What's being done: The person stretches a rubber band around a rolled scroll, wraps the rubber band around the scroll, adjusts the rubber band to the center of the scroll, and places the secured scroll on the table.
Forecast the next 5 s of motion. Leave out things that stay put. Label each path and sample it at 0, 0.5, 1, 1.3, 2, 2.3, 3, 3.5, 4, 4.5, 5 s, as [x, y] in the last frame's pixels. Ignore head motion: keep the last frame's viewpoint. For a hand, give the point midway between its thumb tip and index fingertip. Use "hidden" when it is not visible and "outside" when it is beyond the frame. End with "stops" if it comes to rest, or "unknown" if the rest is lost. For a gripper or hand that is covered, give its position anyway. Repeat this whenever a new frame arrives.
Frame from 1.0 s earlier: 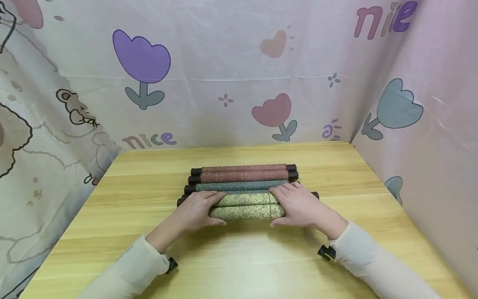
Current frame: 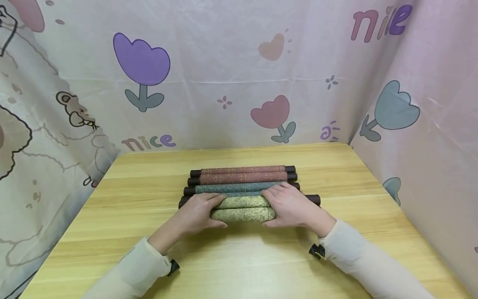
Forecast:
thin yellow rubber band: hidden hidden [266, 204] [266, 207] hidden hidden [262, 206] [261, 212] [258, 211] [256, 209] [254, 208]
right hand: [258, 210] [253, 209] [262, 207] [261, 208] [251, 212] [248, 213] [259, 208] [251, 211] [246, 212] [249, 212] [249, 209]

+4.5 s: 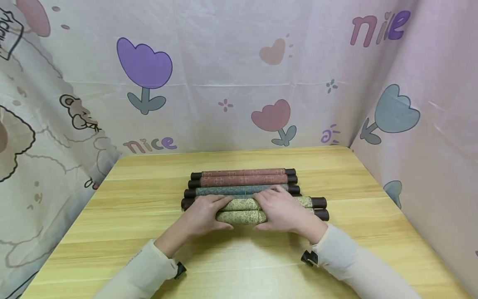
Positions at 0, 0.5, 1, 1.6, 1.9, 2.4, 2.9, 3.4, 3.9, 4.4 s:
yellow-green patterned scroll: [255, 210] [253, 210] [247, 210] [243, 209] [240, 211] [241, 213] [246, 218] stops
thin yellow rubber band: [257, 211] [255, 210] [250, 210] [243, 209] [240, 211] [239, 213] [245, 218] stops
left hand: [228, 214] [226, 214] [221, 214] [214, 215] [211, 216] [211, 217] [215, 221] stops
right hand: [249, 214] [250, 211] [261, 209] [275, 209] [278, 211] [278, 213] [283, 218] [282, 219] [282, 218] [286, 216]

